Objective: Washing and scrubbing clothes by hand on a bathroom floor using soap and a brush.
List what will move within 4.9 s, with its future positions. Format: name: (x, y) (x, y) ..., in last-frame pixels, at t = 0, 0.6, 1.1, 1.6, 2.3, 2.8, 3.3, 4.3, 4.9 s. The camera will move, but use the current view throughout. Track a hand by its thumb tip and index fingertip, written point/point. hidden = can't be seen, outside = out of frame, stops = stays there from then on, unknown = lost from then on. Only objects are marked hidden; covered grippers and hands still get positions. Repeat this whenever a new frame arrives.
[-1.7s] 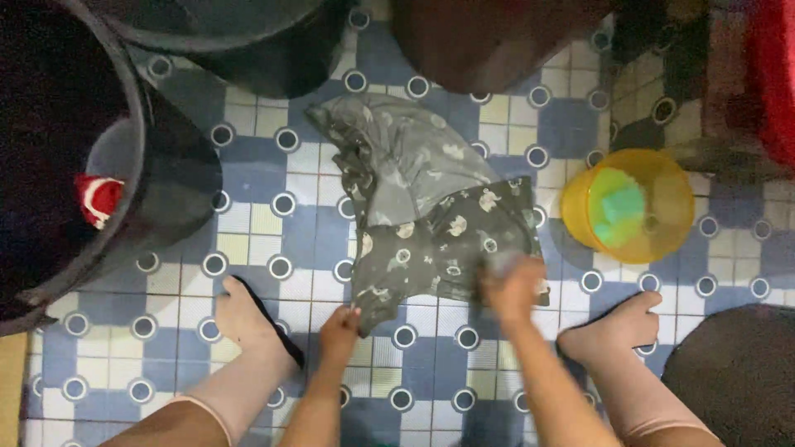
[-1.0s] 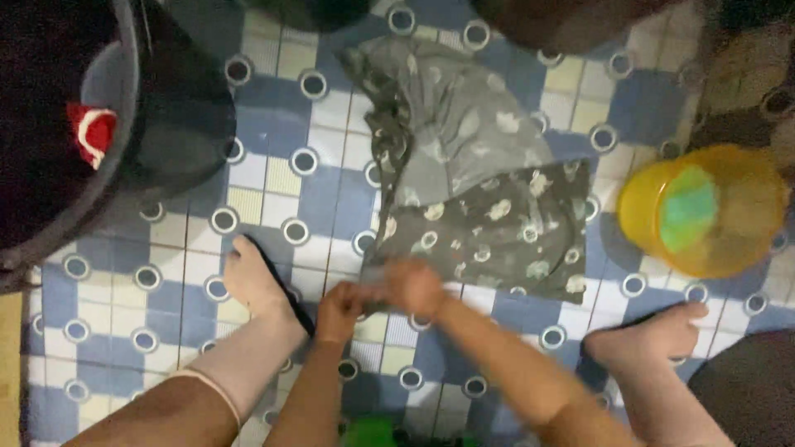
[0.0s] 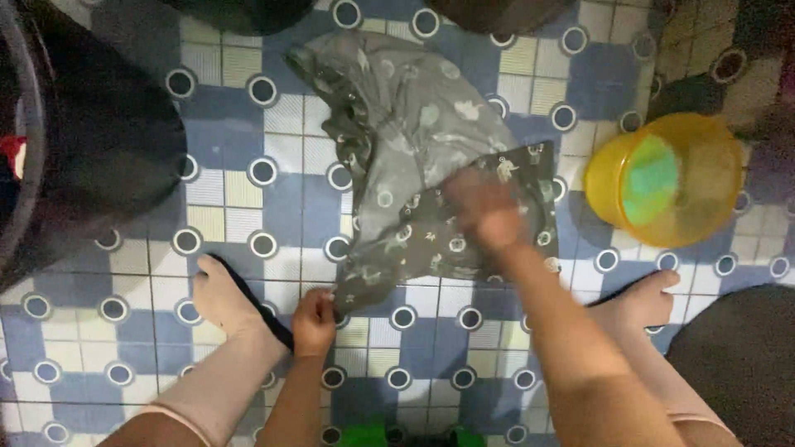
gray animal-print garment: (420, 171) (436, 178) (425, 172) (424, 178) (417, 178) (508, 124) (441, 178) (450, 172) (435, 199)
gray scrub brush with yellow bristles: (467, 194) (573, 255) (535, 213) (528, 182) (509, 181) (758, 205) (405, 252) (466, 234) (549, 262)
left hand: (328, 303)/(328, 298) (355, 277)/(352, 261) (347, 273)/(340, 267) (367, 278)/(367, 254) (349, 272)/(350, 261) (269, 201)/(282, 187) (361, 291)/(345, 282) (335, 274)/(340, 263) (355, 287)/(345, 279)
right hand: (450, 224)/(438, 208) (538, 256)/(552, 233) (503, 222)/(513, 206) (507, 197)/(510, 180) (495, 197)/(525, 163) (703, 214)/outside (406, 276)/(410, 268) (463, 240)/(465, 232) (518, 267)/(529, 239)

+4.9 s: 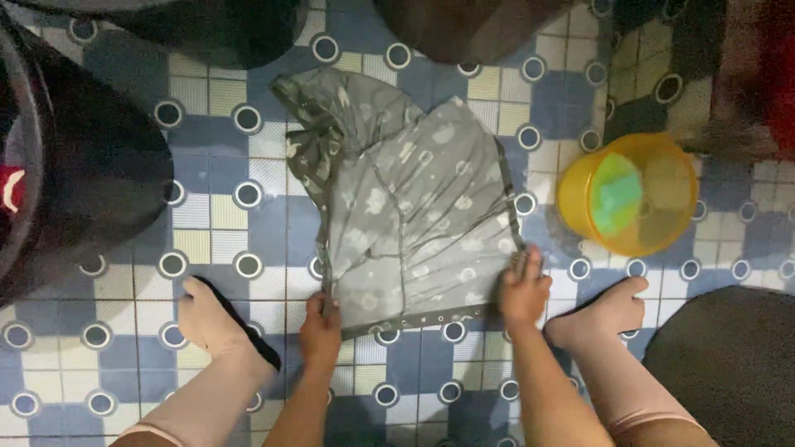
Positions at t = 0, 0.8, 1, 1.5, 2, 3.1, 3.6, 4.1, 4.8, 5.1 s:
gray animal-print garment: (410, 211) (420, 197) (411, 202) (398, 213) (373, 269) (414, 269) (412, 258) (415, 271) (413, 258) (406, 272)
gray scrub brush with yellow bristles: (522, 267) (336, 193) (345, 201) (486, 240) (513, 316) (427, 286) (487, 242) (443, 225) (344, 247) (403, 190)
left hand: (334, 300)/(325, 293) (323, 318)/(324, 307) (298, 299)/(303, 289) (333, 288)/(327, 283) (279, 279)/(288, 270) (333, 310)/(330, 309) (315, 305)/(317, 298) (322, 320)/(327, 331) (290, 321)/(300, 310) (317, 311)/(317, 311)
right hand: (493, 273)/(501, 245) (320, 224)/(315, 220) (339, 228)/(340, 221) (477, 234)/(500, 228) (525, 301)/(512, 293) (408, 311)/(420, 293) (479, 246)/(485, 229) (437, 250)/(433, 238) (349, 271)/(327, 262) (411, 196)/(408, 199)

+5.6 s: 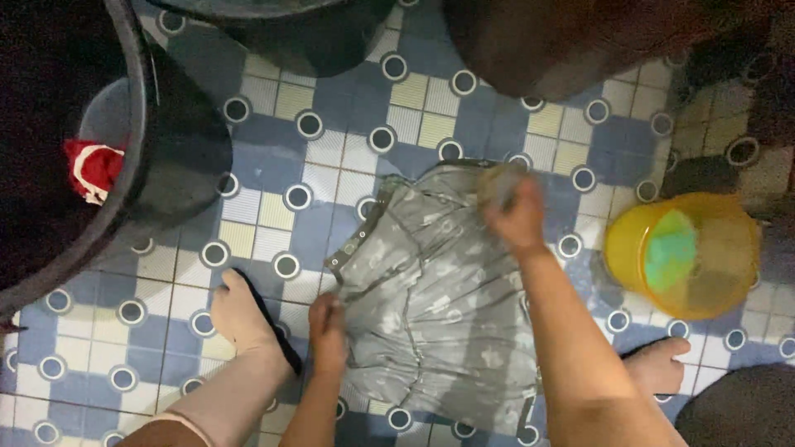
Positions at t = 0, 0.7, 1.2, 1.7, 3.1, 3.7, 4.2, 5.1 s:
gray animal-print garment: (437, 292) (447, 348) (467, 300) (459, 307) (444, 313) (460, 310) (446, 315) (417, 363)
gray scrub brush with yellow bristles: (501, 189) (476, 290) (569, 220) (471, 213) (505, 217) (386, 290) (417, 307) (475, 379)
left hand: (334, 303)/(333, 298) (370, 304)/(369, 301) (385, 301)/(375, 286) (372, 317)/(368, 315) (338, 304)/(340, 291) (350, 311)/(343, 296) (343, 315)/(325, 307) (354, 311)/(352, 304)
right hand: (499, 202)/(528, 180) (477, 312)/(496, 283) (535, 239)/(584, 218) (458, 233)/(456, 208) (474, 235)/(471, 222) (436, 258)/(434, 239) (446, 296)/(442, 269) (487, 358)/(494, 354)

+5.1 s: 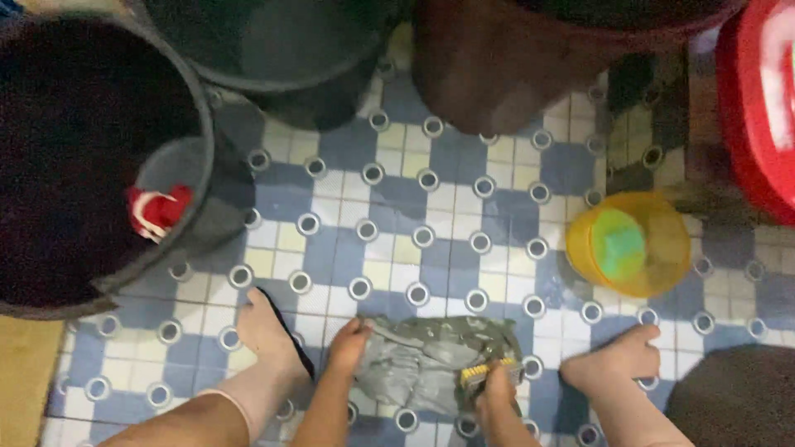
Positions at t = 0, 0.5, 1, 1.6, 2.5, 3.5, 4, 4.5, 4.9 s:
gray animal-print garment: (432, 360) (426, 164) (460, 218) (461, 218) (469, 228) (458, 228) (468, 226) (468, 233) (463, 249)
gray scrub brush with yellow bristles: (487, 372) (540, 212) (539, 311) (514, 208) (498, 297) (521, 240) (414, 303) (417, 359) (466, 203)
left hand: (371, 314)/(369, 311) (334, 177)/(341, 163) (380, 306)/(384, 307) (381, 324)/(372, 321) (375, 305)/(380, 295) (361, 279)/(372, 268) (378, 283)/(380, 268) (371, 299)/(375, 290) (392, 337)/(389, 328)
right hand: (495, 350)/(502, 348) (540, 205)/(544, 197) (526, 315)/(540, 294) (498, 220)/(502, 208) (488, 305)/(492, 283) (509, 253)/(504, 233) (415, 314)/(412, 275) (423, 370)/(408, 343) (440, 233)/(443, 226)

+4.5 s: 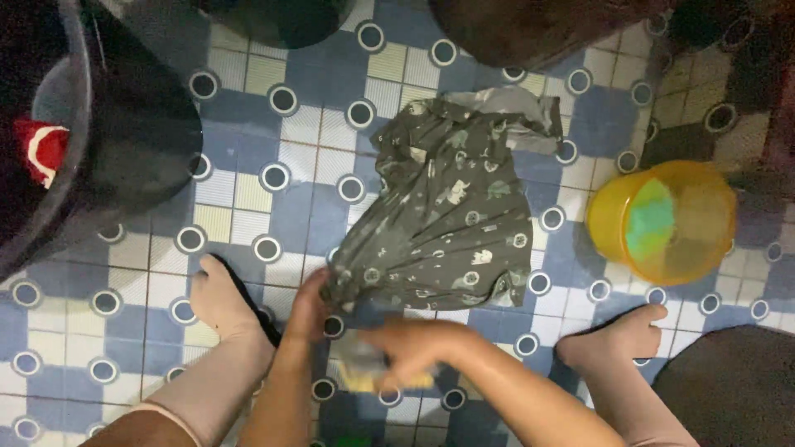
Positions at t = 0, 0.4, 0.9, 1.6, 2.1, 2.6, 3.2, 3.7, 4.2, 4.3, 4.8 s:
gray animal-print garment: (450, 205) (442, 220) (440, 220) (465, 221) (443, 231) (465, 232) (456, 230) (448, 248) (420, 259) (417, 260) (433, 262)
gray scrub brush with yellow bristles: (375, 363) (450, 172) (526, 208) (532, 268) (529, 197) (418, 184) (387, 273) (374, 279) (463, 210) (461, 217) (505, 169)
left hand: (330, 278)/(337, 265) (356, 315)/(353, 304) (325, 283)/(328, 280) (368, 287)/(366, 282) (334, 303)/(334, 297) (352, 288)/(352, 285) (363, 279)/(368, 279) (324, 270)/(336, 263) (313, 268)/(329, 258) (315, 270)/(333, 262) (343, 273)/(348, 261)
right hand: (380, 378)/(367, 340) (414, 208)/(419, 198) (506, 214)/(527, 191) (510, 287)/(532, 276) (492, 210)/(504, 192) (392, 200)/(396, 190) (414, 261)/(400, 242) (399, 268)/(392, 250) (464, 225)/(484, 189) (458, 239)/(476, 200) (485, 193)/(529, 156)

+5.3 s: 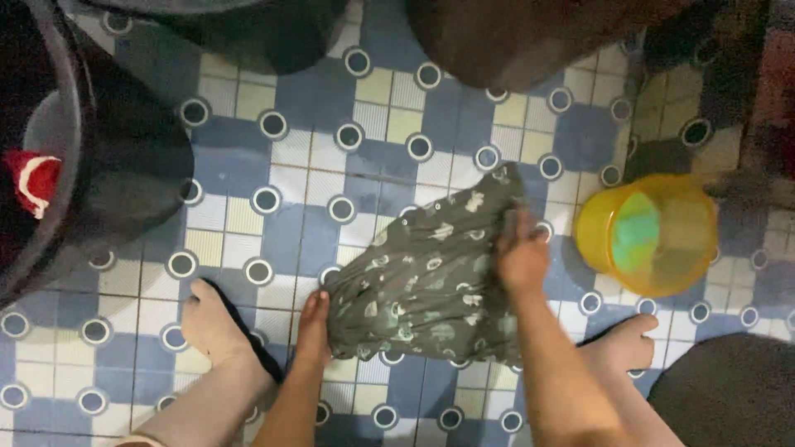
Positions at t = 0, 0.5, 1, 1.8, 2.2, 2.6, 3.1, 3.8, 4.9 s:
gray animal-print garment: (432, 276) (431, 289) (439, 276) (441, 281) (432, 290) (474, 394) outside outside outside
gray scrub brush with yellow bristles: (519, 233) (495, 198) (524, 251) (525, 261) (560, 297) stops
left hand: (322, 292)/(330, 285) (333, 304)/(333, 296) (339, 319)/(335, 311) (338, 322)/(334, 309) (353, 271)/(377, 265) (522, 421)/(512, 351) outside/(499, 390) outside outside/(548, 432)
right hand: (485, 238)/(492, 217) (454, 204)/(459, 185) (502, 257)/(514, 235) (502, 270)/(510, 248) (417, 329)/(407, 310) (488, 353)/(519, 324) (521, 387)/(515, 351) (620, 427)/(623, 390) outside

